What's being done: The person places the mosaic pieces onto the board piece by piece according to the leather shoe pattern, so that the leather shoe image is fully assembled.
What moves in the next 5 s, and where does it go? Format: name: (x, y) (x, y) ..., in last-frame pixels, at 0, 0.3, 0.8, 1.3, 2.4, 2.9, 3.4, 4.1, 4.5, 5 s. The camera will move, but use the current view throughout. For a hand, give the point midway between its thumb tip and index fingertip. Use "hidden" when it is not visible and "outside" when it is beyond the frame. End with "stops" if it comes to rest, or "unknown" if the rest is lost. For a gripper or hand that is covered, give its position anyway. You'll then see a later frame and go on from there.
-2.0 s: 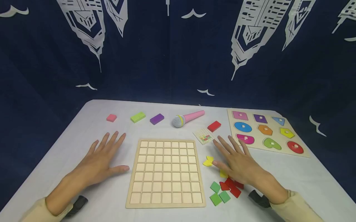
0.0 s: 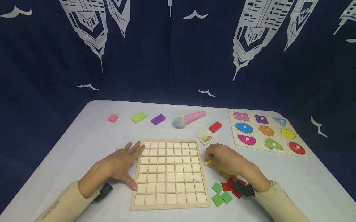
yellow quarter-circle tile: (209, 162) (207, 158) (194, 159) (176, 159) (156, 165) (154, 169) stops
right hand: (211, 165) (208, 160) (197, 159) (180, 158) (162, 163) (159, 165) (161, 167) (201, 156) (213, 158) (215, 161)

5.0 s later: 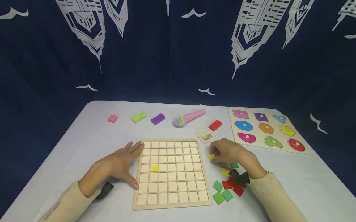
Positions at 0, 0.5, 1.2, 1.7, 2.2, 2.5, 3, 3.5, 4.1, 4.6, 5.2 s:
yellow quarter-circle tile: (211, 157) (211, 157) (210, 156) (196, 158) (182, 161) (175, 163) (172, 168) stops
left hand: (146, 165) (146, 157) stops
right hand: (216, 160) (215, 159) (213, 159) (199, 158) (183, 160) (179, 161) (176, 165) (183, 169) (196, 164) (218, 166) (225, 173)

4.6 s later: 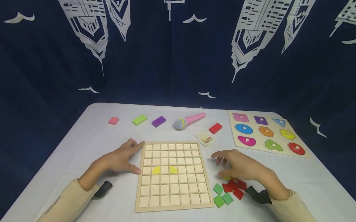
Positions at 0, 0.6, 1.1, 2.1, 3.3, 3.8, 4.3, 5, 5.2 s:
yellow square tile: (226, 177) (226, 177) (226, 175) (218, 172) (178, 175) (167, 178) (166, 179) stops
right hand: (218, 168) (226, 175) (226, 177) (219, 175) (181, 178) (170, 180) stops

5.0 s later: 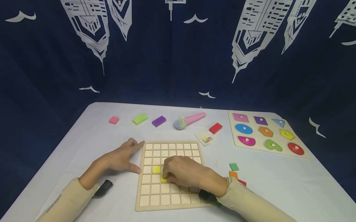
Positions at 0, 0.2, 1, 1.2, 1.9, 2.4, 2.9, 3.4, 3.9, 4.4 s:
orange square tile: (233, 175) (233, 175) (233, 175) (233, 175) (233, 175) (232, 175) (231, 173) (212, 167) (182, 171) (161, 174)
right hand: (172, 182) (172, 181) (181, 179) (191, 177) (230, 172) (237, 176) (236, 174) (216, 168) (186, 170) (165, 172)

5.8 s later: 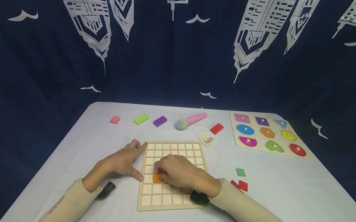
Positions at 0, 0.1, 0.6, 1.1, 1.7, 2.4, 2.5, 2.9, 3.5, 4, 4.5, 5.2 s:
green square tile: (241, 172) (241, 172) (241, 172) hidden hidden (240, 172) (238, 169) (229, 163) (209, 166) (180, 176) (160, 189) (158, 189)
right hand: (162, 177) (163, 177) (165, 183) (196, 175) (228, 168) (240, 173) (239, 171) (230, 166) (211, 169) (181, 177) (162, 192) (161, 193)

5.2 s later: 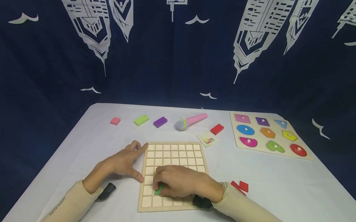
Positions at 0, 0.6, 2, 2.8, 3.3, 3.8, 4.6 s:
red square tile: (234, 186) (234, 186) (234, 186) (234, 186) (235, 185) (220, 175) (183, 180)
right hand: (161, 194) (164, 194) (230, 184) (238, 188) (238, 187) (220, 175) (188, 179)

